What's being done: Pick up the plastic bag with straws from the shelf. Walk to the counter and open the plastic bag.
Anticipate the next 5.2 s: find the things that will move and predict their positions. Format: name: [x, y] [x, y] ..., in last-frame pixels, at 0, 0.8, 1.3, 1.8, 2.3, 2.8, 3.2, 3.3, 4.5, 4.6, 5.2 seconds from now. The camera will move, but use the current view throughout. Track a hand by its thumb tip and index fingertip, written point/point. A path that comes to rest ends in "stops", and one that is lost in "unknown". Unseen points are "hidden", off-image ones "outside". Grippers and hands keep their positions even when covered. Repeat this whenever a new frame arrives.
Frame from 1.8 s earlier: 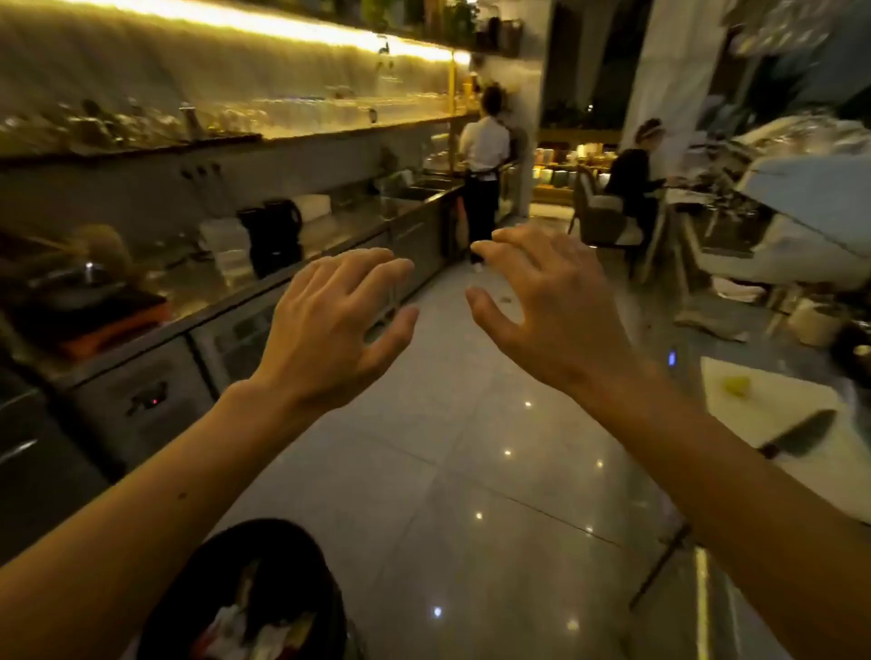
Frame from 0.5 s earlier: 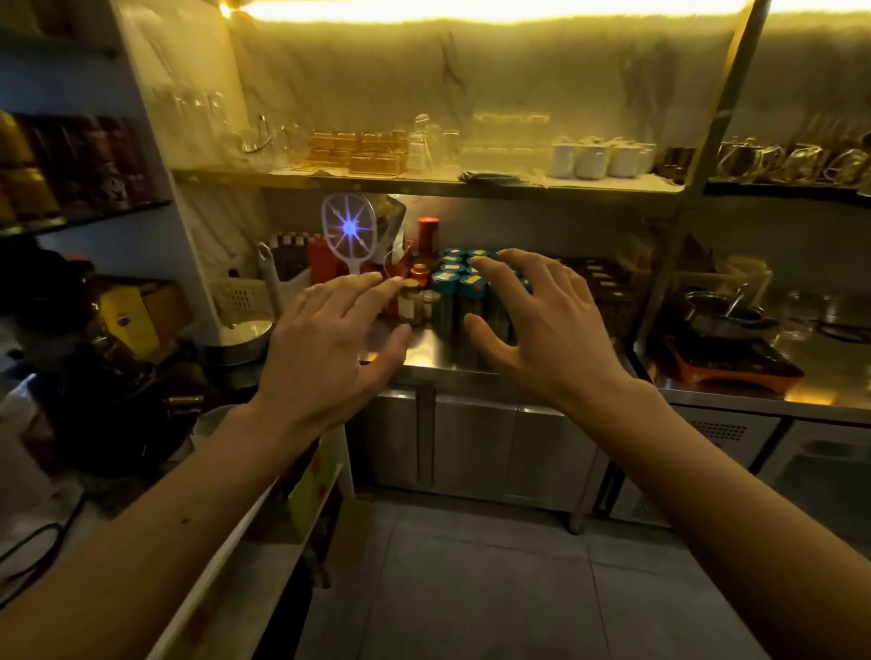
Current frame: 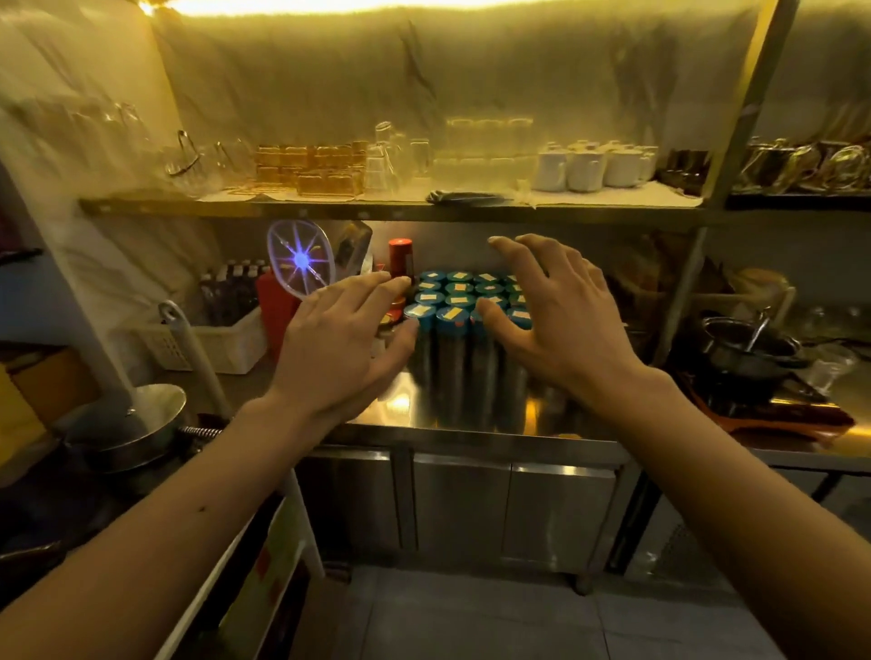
clear plastic zip bag: [474, 197] [474, 197] [474, 197] [477, 198] [471, 190] [501, 205] [598, 252] [618, 262] hidden hidden hidden
bunch of black straws: [470, 197] [470, 197] [470, 197] [476, 200] [470, 193] [495, 207] [581, 257] [597, 269] hidden hidden hidden
left hand: [410, 321]/[401, 279] [435, 221]/[434, 208] [470, 196]/[469, 174] [472, 205]/[471, 185] [457, 202]/[468, 187] [475, 213]/[497, 194] [563, 265]/[591, 249] [588, 282]/[613, 268] unknown
right hand: [484, 304]/[497, 239] [464, 225]/[470, 203] [484, 198]/[481, 182] [488, 202]/[480, 188] [486, 182]/[478, 183] [507, 200]/[513, 194] [604, 237]/[639, 233] [659, 260]/[694, 249] unknown

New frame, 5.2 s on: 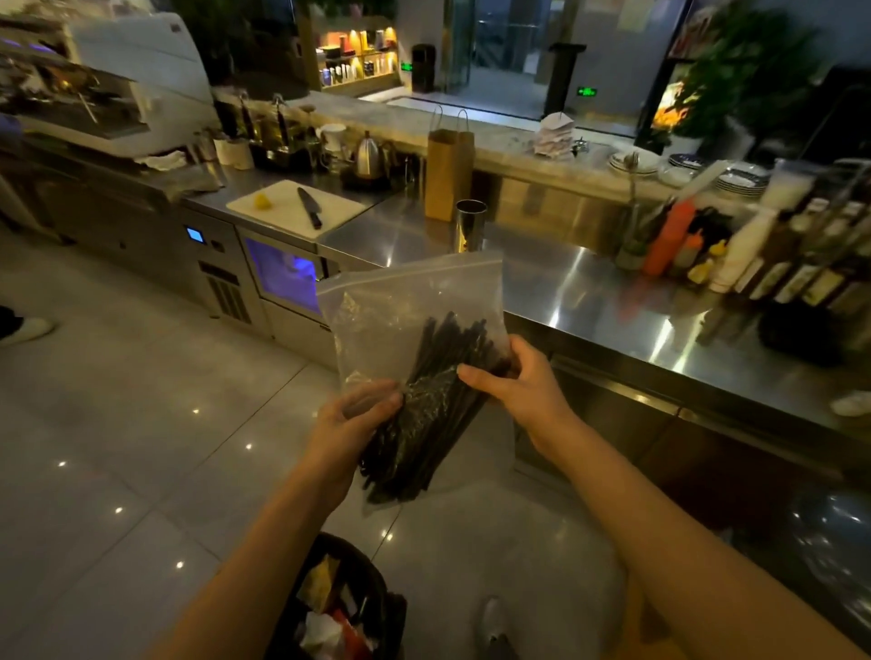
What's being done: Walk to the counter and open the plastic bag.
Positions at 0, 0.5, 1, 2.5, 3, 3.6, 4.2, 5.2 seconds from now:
clear plastic zip bag: [419, 367] [514, 282] [523, 239] [533, 198] [529, 193] [515, 193] [517, 192] [525, 163]
bunch of black straws: [429, 406] [520, 304] [533, 251] hidden [530, 202] [515, 204] [518, 199] hidden
left hand: [400, 401]/[402, 388] [469, 226]/[472, 230] [503, 210]/[506, 213] [543, 192]/[536, 189] [528, 190]/[524, 189] [516, 190]/[515, 190] [515, 189]/[516, 193] [517, 164]/[522, 171]
right hand: [461, 371]/[475, 344] [540, 282]/[547, 272] [537, 242]/[542, 231] [542, 193]/[537, 195] [530, 195]/[528, 193] [520, 193]/[518, 192] [518, 189]/[514, 197] [529, 167]/[522, 167]

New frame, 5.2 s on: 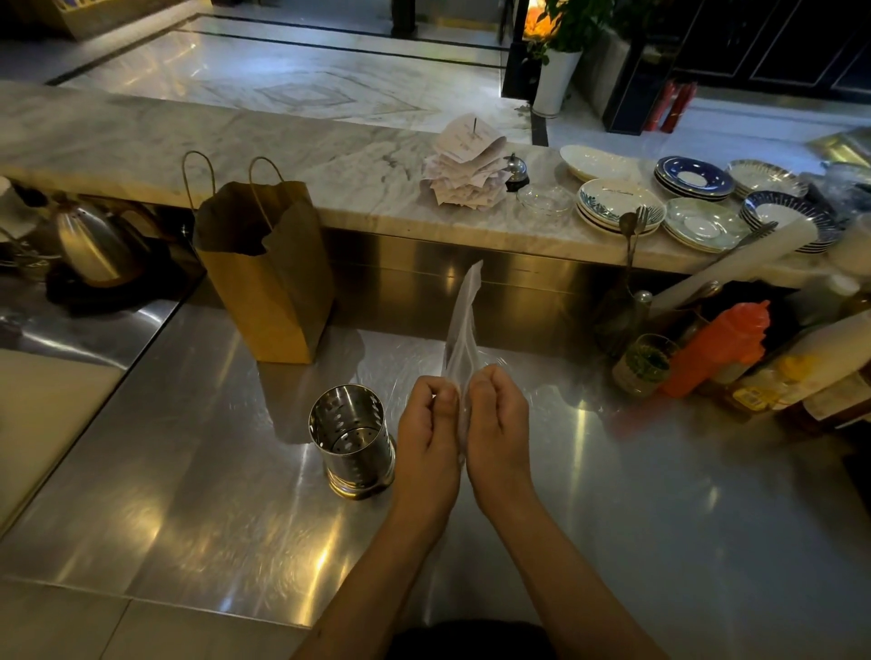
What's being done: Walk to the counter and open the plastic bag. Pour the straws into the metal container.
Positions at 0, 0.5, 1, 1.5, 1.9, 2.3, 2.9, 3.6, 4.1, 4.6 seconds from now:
clear plastic zip bag: [463, 365] [438, 404] [470, 393] [466, 432] [471, 405] [466, 412] [450, 386] [415, 368] stops
bunch of black straws: hidden hidden [467, 407] [468, 400] [469, 394] [467, 414] [471, 440] [451, 428] [441, 437] [439, 436]
left hand: [448, 386]/[465, 406] [452, 381]/[466, 413] [453, 385]/[462, 414] [472, 384]/[482, 405] [409, 358]/[424, 379] [393, 359]/[388, 376] [462, 460]/[429, 385] [395, 401]/[405, 392] [385, 394]/[405, 386] [386, 389]/[410, 374]
right hand: [477, 377]/[467, 402] [460, 367]/[444, 413] [490, 370]/[470, 405] [473, 362]/[452, 410] [523, 355]/[491, 374] [527, 347]/[524, 393] [495, 331]/[488, 344] [519, 380]/[508, 376] [489, 372]/[480, 367] [491, 376]/[481, 374]

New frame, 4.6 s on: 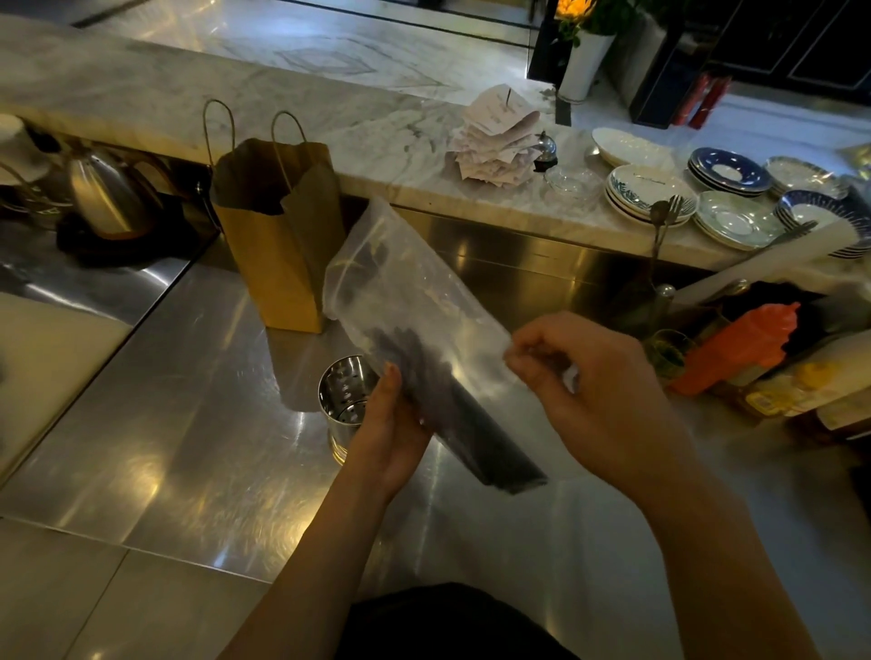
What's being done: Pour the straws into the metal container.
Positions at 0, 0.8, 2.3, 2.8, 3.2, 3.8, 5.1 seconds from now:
clear plastic zip bag: [433, 347] [455, 356] [543, 361] [520, 353] [496, 356] [480, 356] [437, 317]
bunch of black straws: [456, 412] [471, 430] [566, 418] [555, 409] [529, 409] [522, 408] [479, 374]
left hand: [404, 361]/[425, 349] [424, 377]/[432, 347] [490, 395]/[489, 378] [471, 386]/[480, 366] [452, 389]/[467, 367] [442, 392]/[461, 366] [385, 418]/[350, 377]
right hand: [520, 352]/[508, 350] [559, 346]/[549, 329] [601, 444]/[586, 401] [585, 435]/[592, 394] [575, 433]/[566, 383] [563, 433]/[554, 386] [514, 376]/[507, 347]

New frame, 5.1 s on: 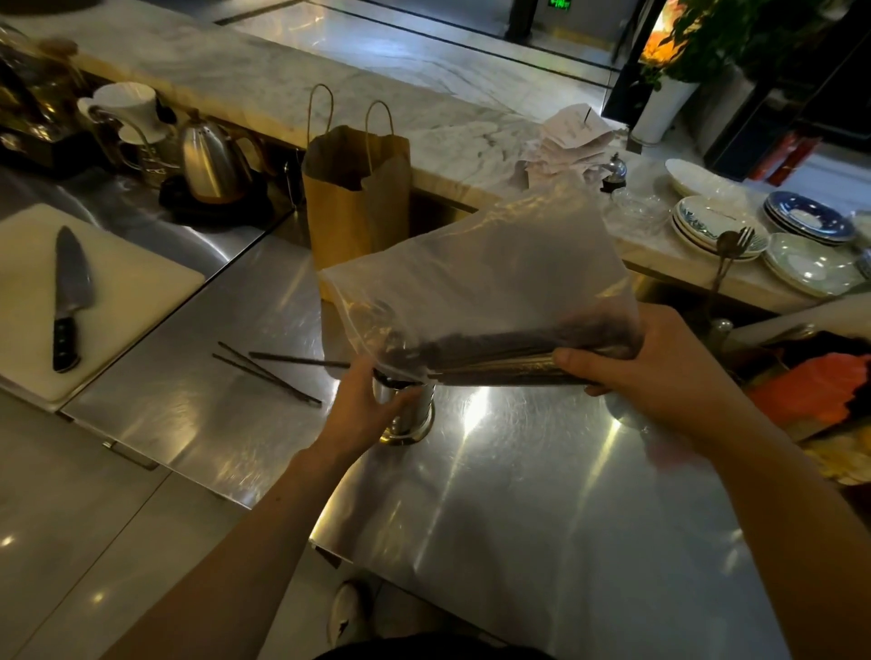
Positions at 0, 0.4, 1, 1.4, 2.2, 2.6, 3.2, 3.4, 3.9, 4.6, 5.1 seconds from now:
clear plastic zip bag: [493, 295] [503, 292] [493, 272] [473, 272] [453, 263] [446, 261] [438, 271] [441, 270] [439, 261] [443, 267] [438, 258]
bunch of black straws: [524, 357] [523, 359] [510, 343] [492, 333] [475, 332] [475, 324] [473, 327] [472, 323] [465, 322] [463, 325] [450, 328]
left hand: [423, 389]/[398, 346] [422, 373]/[413, 350] [419, 379]/[402, 354] [417, 375]/[397, 351] [409, 369]/[396, 347] [408, 369]/[399, 350] [403, 367]/[398, 355] stops
right hand: [562, 354]/[558, 327] [567, 349]/[564, 319] [555, 327]/[552, 303] [538, 311]/[539, 289] [525, 289]/[528, 271] [519, 278]/[517, 264] [523, 278]/[521, 267] [527, 276]/[527, 272] [527, 269]/[527, 265] [525, 264]/[520, 257] [523, 261]/[519, 257]

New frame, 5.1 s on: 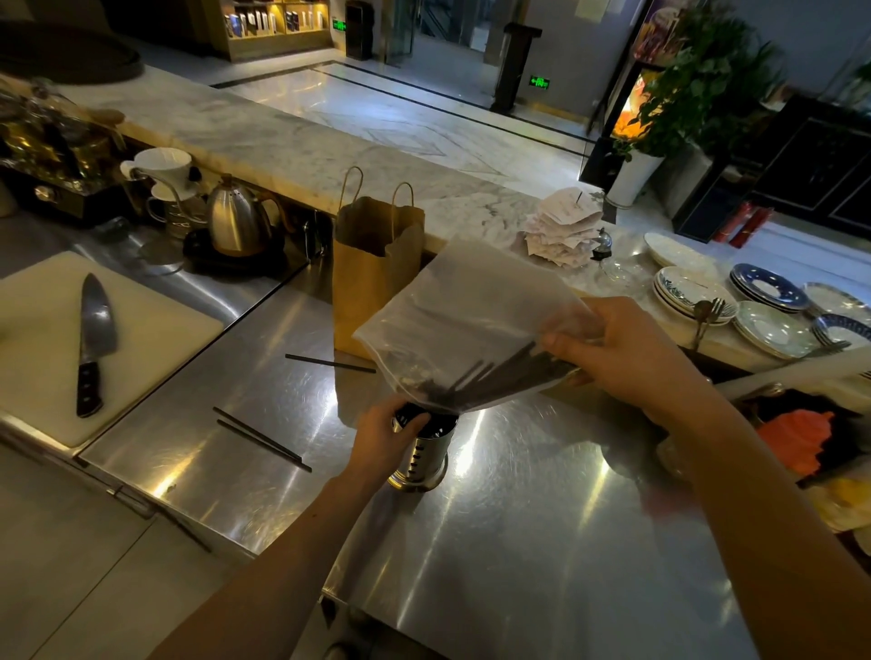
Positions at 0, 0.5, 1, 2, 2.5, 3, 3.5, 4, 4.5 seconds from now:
clear plastic zip bag: [474, 327] [478, 330] [471, 328] [469, 313] [460, 302] [470, 276] [505, 294] [562, 321] [569, 399]
bunch of black straws: [483, 386] [471, 393] [448, 405] [430, 416] [431, 418] [430, 412] stops
left hand: [423, 416]/[426, 399] [427, 418]/[425, 397] [433, 427]/[421, 400] [438, 427]/[436, 396] [441, 421]/[446, 401] [438, 415]/[428, 396] [460, 429]/[417, 368] [457, 424]/[421, 373] unknown
right hand: [546, 332]/[542, 329] [546, 330]/[542, 323] [544, 327]/[537, 317] [543, 310]/[537, 301] [540, 296]/[532, 285] [547, 285]/[540, 275] [587, 317]/[575, 311] [609, 368]/[601, 369] [587, 465]/[581, 450]

